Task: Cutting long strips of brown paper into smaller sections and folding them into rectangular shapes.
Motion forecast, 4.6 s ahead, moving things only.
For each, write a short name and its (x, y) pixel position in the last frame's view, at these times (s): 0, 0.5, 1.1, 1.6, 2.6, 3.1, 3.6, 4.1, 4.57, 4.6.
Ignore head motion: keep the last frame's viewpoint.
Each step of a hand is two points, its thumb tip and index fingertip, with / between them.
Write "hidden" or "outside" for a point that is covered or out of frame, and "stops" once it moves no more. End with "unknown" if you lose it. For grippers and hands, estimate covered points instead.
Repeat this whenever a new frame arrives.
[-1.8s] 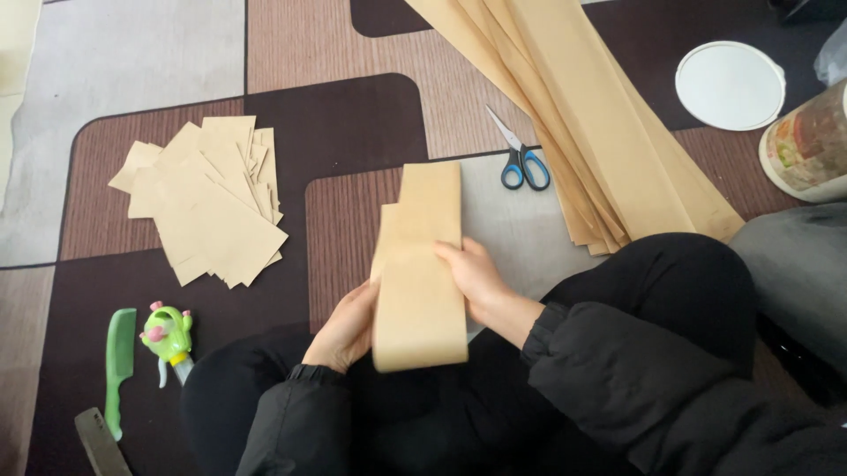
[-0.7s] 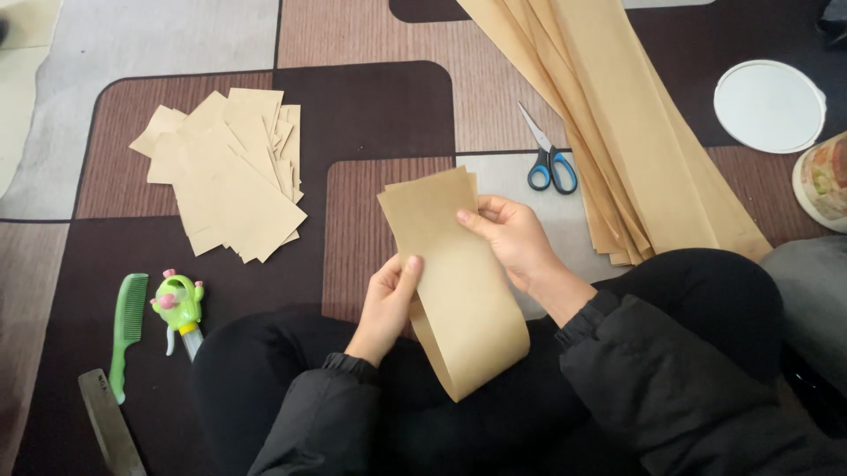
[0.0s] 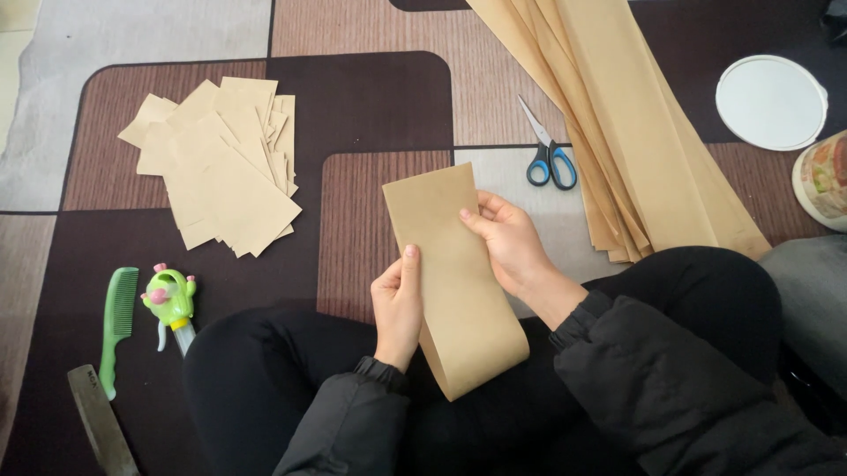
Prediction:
brown paper strip: (457, 282) (458, 284) (459, 283) (471, 303) (386, 224) (400, 220) stops
left hand: (408, 254)/(429, 272) (412, 246)/(434, 262) (412, 249)/(436, 264) (440, 264)/(455, 267) (439, 206)/(443, 185) (486, 228)/(483, 195) (472, 225)/(466, 190) stops
right hand: (461, 213)/(459, 198) (460, 218)/(461, 200) (459, 220)/(460, 203) (468, 201)/(462, 181) (506, 184)/(502, 191) (502, 182)/(502, 189) (507, 179)/(507, 189) stops

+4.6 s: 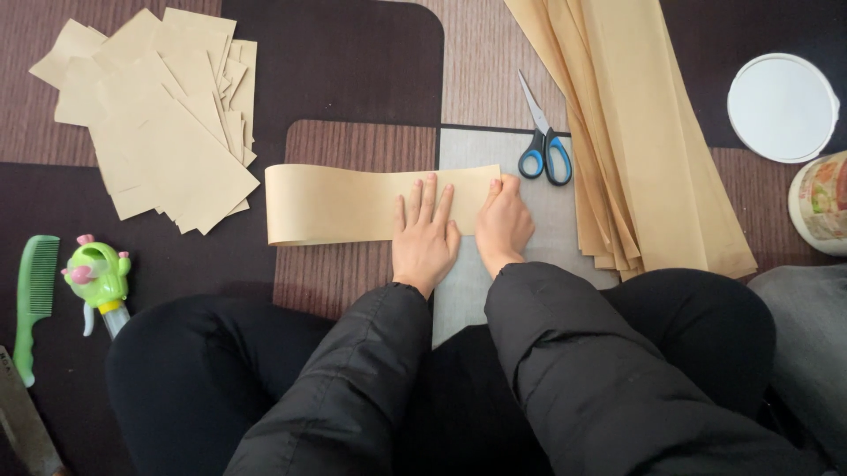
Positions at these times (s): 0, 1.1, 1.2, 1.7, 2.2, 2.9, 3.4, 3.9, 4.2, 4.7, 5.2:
brown paper strip: (377, 205) (435, 203) (436, 202) (441, 206) (434, 210) (436, 221) (443, 234) (431, 232) (455, 250) (451, 238) (451, 240)
left hand: (451, 225)/(451, 185) (400, 210)/(353, 190) (402, 207)/(352, 187) (390, 204)/(338, 181) (361, 198)/(314, 189) (316, 190)/(311, 182) (407, 267)/(407, 269) (396, 268)/(402, 270) (321, 257)/(328, 257) (377, 252)/(383, 255) (386, 251)/(386, 242)
right hand: (498, 182)/(498, 186) (538, 180)/(539, 186) (540, 179)/(541, 185) (544, 184)/(545, 186) (544, 187)/(547, 189) (549, 230)/(574, 201) (418, 268)/(416, 267) (414, 256)/(418, 265) (486, 209)/(479, 221) (467, 219)/(471, 228) (476, 214)/(474, 220)

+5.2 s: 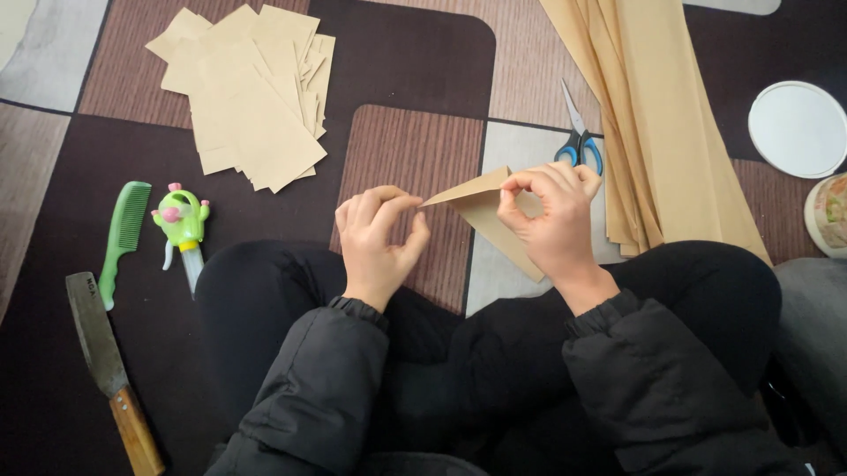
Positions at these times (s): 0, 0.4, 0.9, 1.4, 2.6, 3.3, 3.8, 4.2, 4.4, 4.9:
brown paper strip: (479, 206) (487, 207) (466, 196) (456, 203) (465, 175) (323, 146) (381, 154) (405, 161) (406, 169) (388, 154)
blue and black scissors: (578, 135) (578, 135) (578, 135) (578, 135) (578, 135) (578, 135) (578, 135) (561, 144) (577, 127) (535, 195)
left hand: (418, 214)/(420, 203) (397, 211)/(402, 210) (376, 209)/(378, 200) (375, 221)/(363, 193) (391, 236)/(371, 187) (422, 210)/(408, 178) (334, 179)/(346, 163) (393, 172)/(382, 167) (401, 176)/(390, 175) (390, 177)/(385, 179)
right hand: (503, 185)/(502, 189) (519, 177)/(516, 182) (526, 225)/(547, 217) (546, 244)/(587, 231) (560, 174)/(554, 182) (408, 93)/(385, 95) (606, 77)/(584, 84) (564, 122)/(571, 112) (562, 144)/(575, 131) (527, 186)/(529, 190)

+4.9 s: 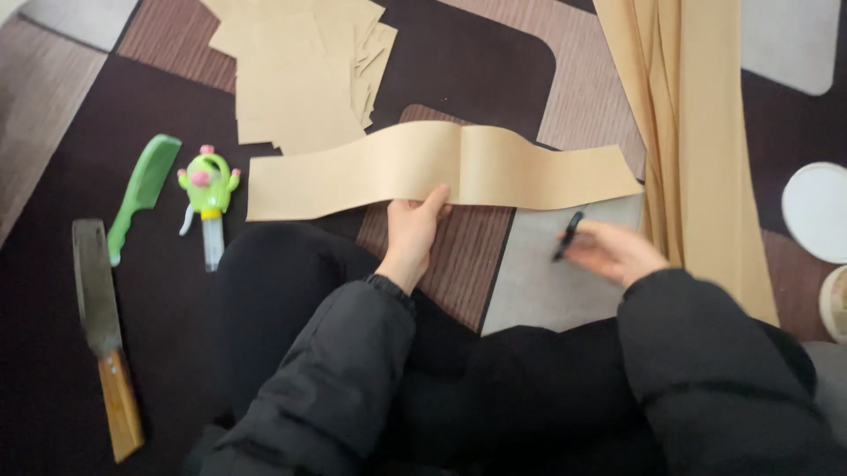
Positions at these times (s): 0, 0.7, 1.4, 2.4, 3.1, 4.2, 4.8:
blue and black scissors: (569, 235) (488, 288) (478, 237) (479, 241) (481, 242) (473, 246) (473, 247)
left hand: (445, 189)/(436, 188) (447, 192)/(431, 180) (465, 199)/(451, 182) (465, 201)/(452, 183) (463, 202)/(450, 184) (452, 172)/(452, 185) (446, 175)/(441, 168)
right hand: (568, 226)/(566, 230) (511, 299)/(486, 296) (494, 250)/(473, 240) (486, 251)/(475, 264) (488, 254)/(482, 265) (479, 261)/(471, 256) (478, 263)/(470, 254)

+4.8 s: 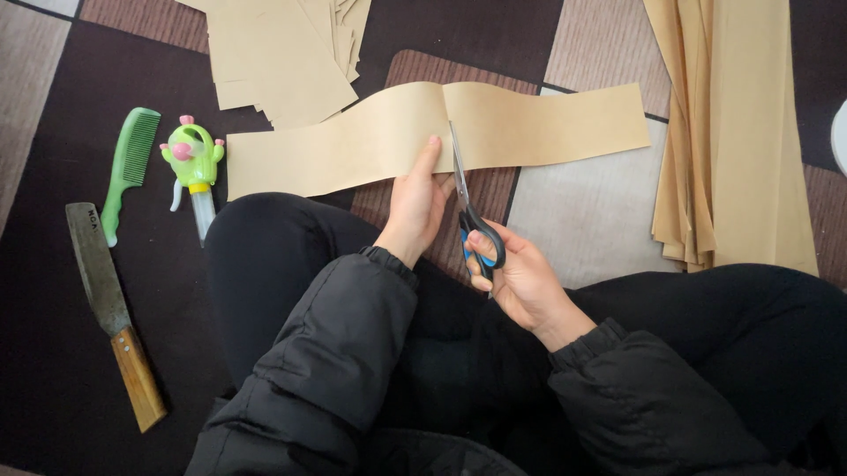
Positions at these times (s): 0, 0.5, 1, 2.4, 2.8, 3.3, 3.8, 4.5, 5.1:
brown paper strip: (434, 127) (443, 131) (444, 127) (441, 127) (423, 134) (423, 145) stops
blue and black scissors: (468, 214) (473, 203) (466, 182) (469, 182) (457, 188) stops
left hand: (435, 138)/(431, 130) (445, 144)/(440, 135) (446, 146)/(440, 135) (459, 164)/(463, 183) (394, 99)/(386, 81) (410, 99)/(415, 106) stops
right hand: (473, 232)/(465, 223) (477, 218)/(477, 222) (468, 199)/(470, 210) (464, 205)/(467, 193) (464, 213)/(456, 204) (467, 220)/(455, 211) stops

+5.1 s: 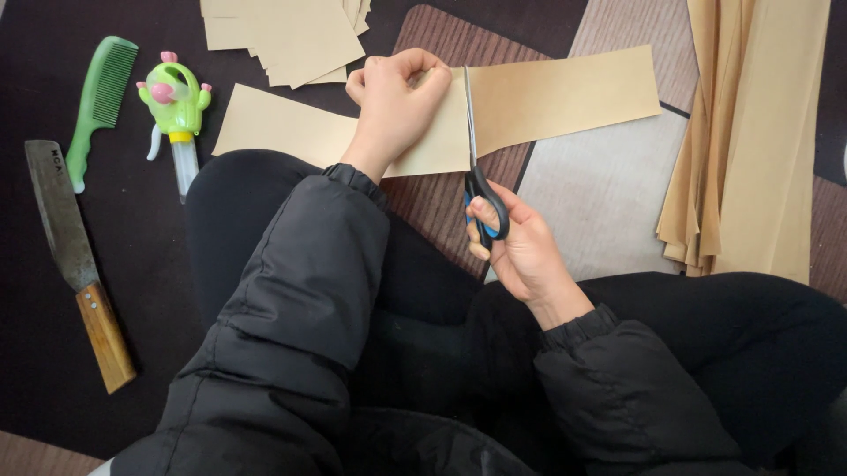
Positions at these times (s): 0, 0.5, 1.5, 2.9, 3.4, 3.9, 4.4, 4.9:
brown paper strip: (450, 122) (331, 126) (667, 283) (501, 159) (495, 147) (502, 136) stops
blue and black scissors: (475, 175) (512, 163) (517, 212) stops
left hand: (441, 71)/(444, 80) (436, 77)/(434, 82) (701, 333)/(727, 315) (465, 95)/(456, 88) (471, 100)/(463, 96) (481, 101)/(471, 91) (480, 103)/(470, 98) (479, 104)/(468, 101)
right hand: (483, 203)/(471, 186) (497, 200)/(520, 168) (591, 238)/(640, 177) (541, 132)/(551, 104) (541, 144)/(537, 116) (532, 134)/(537, 114) stops

